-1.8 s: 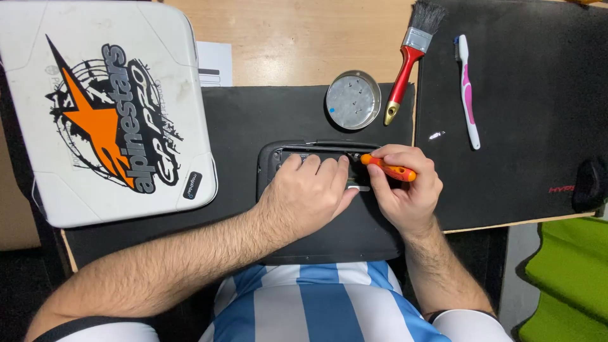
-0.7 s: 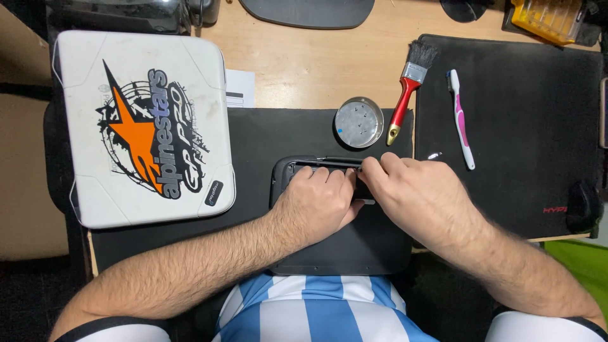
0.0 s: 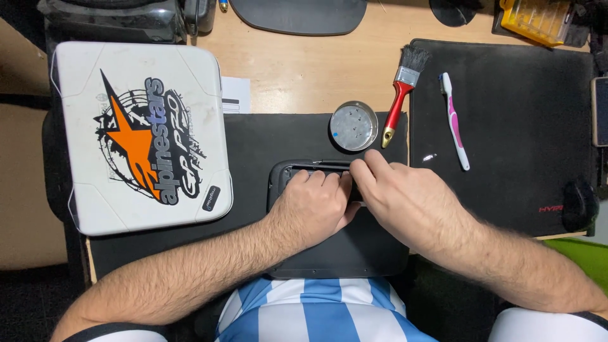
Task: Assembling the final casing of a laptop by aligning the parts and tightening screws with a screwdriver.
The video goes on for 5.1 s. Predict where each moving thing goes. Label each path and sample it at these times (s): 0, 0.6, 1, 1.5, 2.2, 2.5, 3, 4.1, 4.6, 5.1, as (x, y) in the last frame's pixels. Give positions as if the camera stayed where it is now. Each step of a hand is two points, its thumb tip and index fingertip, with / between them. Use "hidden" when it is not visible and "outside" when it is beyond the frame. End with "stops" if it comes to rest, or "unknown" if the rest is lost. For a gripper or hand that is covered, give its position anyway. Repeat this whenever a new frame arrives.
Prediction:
orange and red screwdriver: hidden hidden hidden hidden hidden (354, 173) (356, 173) (416, 162) (396, 142) (391, 142)
left hand: (355, 205)/(345, 177) (355, 205)/(343, 181) (356, 206)/(342, 182) (356, 205)/(342, 181) (353, 206)/(342, 186) (353, 204)/(345, 182) (351, 204)/(346, 177) (357, 205)/(347, 175) (356, 205)/(348, 175) (357, 206)/(343, 192)
right hand: (367, 185)/(370, 179) (369, 185)/(371, 180) (374, 182)/(375, 178) (368, 176)/(368, 173) (368, 177)/(368, 175) (372, 172)/(373, 172) (366, 174)/(372, 169) (404, 163)/(413, 154) (393, 136)/(395, 135) (385, 137)/(388, 135)

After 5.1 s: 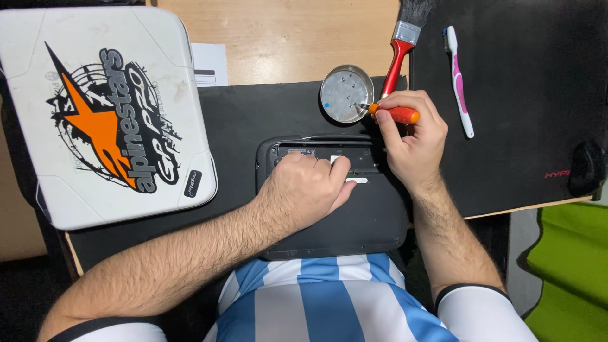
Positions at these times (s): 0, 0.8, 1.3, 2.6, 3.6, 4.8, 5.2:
orange and red screwdriver: (387, 112) (407, 158) (402, 159) (401, 161) (404, 159) (376, 159) (371, 160)
left hand: (351, 184)/(335, 169) (356, 190)/(358, 170) (355, 191)/(355, 167) (358, 189)/(360, 161) (359, 190)/(360, 159) (358, 190)/(357, 161) (357, 190)/(353, 163)
right hand: (380, 106)/(383, 103) (410, 151)/(410, 153) (401, 150)/(401, 152) (398, 154)/(399, 153) (405, 152)/(405, 153) (379, 161)/(383, 154) (378, 159)/(389, 156)

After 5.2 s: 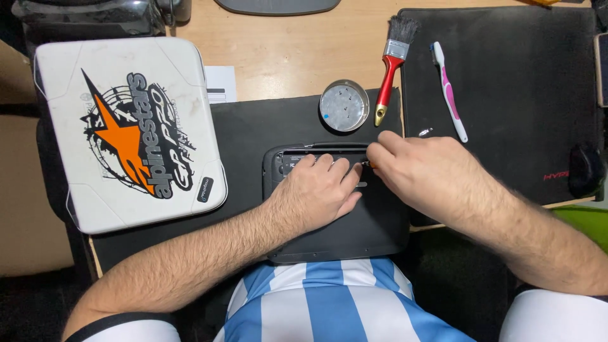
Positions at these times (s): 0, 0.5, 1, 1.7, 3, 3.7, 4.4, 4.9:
orange and red screwdriver: (371, 164) hidden hidden hidden (366, 161) (382, 155) (399, 149) (385, 116)
left hand: (359, 194)/(355, 169) (357, 194)/(352, 171) (357, 195)/(349, 173) (357, 194)/(342, 179) (357, 194)/(352, 170) (357, 195)/(349, 173) (358, 195)/(357, 164) (359, 194)/(353, 171)
right hand: (377, 164)/(387, 161) (379, 165)/(380, 161) (378, 164)/(380, 161) (378, 164)/(378, 160) (382, 159)/(384, 156) (381, 157)/(384, 158) (390, 158)/(395, 146) (380, 110)/(383, 108)

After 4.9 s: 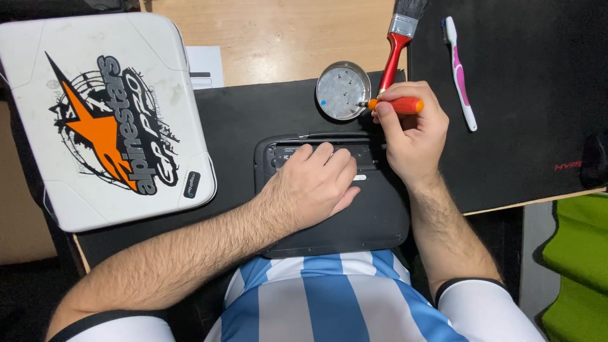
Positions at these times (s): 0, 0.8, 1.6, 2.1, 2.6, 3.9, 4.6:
orange and red screwdriver: (387, 105) (398, 116) (377, 132) (373, 135) (373, 134) (312, 135) (312, 139)
left hand: (357, 189)/(350, 164) (329, 155)/(320, 153) (326, 151)/(326, 149) (326, 154)/(322, 154) (282, 126)/(295, 120) (301, 209)/(284, 166) (302, 209)/(284, 164)
right hand: (381, 98)/(384, 96) (410, 108)/(401, 103) (388, 121)/(379, 118) (383, 126)/(376, 121) (381, 125)/(374, 121) (307, 134)/(317, 117) (306, 137)/(317, 124)

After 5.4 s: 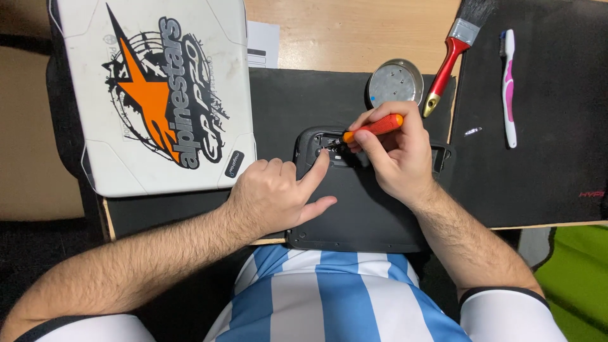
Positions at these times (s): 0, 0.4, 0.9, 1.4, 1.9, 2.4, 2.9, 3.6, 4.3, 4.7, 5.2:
orange and red screwdriver: (366, 131) (365, 135) (365, 135) (366, 136) (364, 136) (363, 137) (368, 139) (363, 142) (331, 148) hidden hidden
left hand: (333, 201)/(326, 155) (328, 197)/(326, 157) (332, 198)/(327, 154) (327, 196)/(327, 156) (328, 196)/(327, 154) (333, 195)/(326, 150) (333, 197)/(325, 153) (331, 194)/(325, 155) (326, 191)/(326, 157) stops
right hand: (359, 130)/(373, 117) (358, 132)/(372, 122) (359, 133)/(372, 123) (363, 134)/(375, 122) (362, 135)/(373, 122) (359, 137)/(370, 124) (365, 137)/(377, 125) (357, 141)/(367, 131) (340, 150)/(344, 147) (339, 151)/(348, 160) (354, 146)/(328, 151)

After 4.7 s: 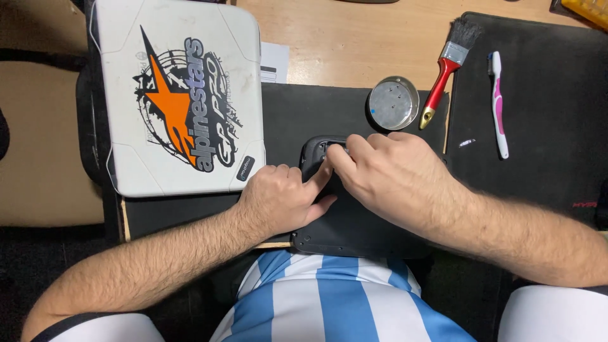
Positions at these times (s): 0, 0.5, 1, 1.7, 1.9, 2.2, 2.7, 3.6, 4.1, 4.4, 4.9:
right hand: (346, 157)/(354, 165) (360, 153)/(337, 157) (357, 150)/(344, 158) (341, 155)/(358, 158) (339, 150)/(358, 155) (357, 143)/(359, 155) (341, 151)/(351, 157) (341, 143)/(347, 155) (353, 151)/(348, 149) (350, 147)/(358, 156) (356, 151)/(342, 157)

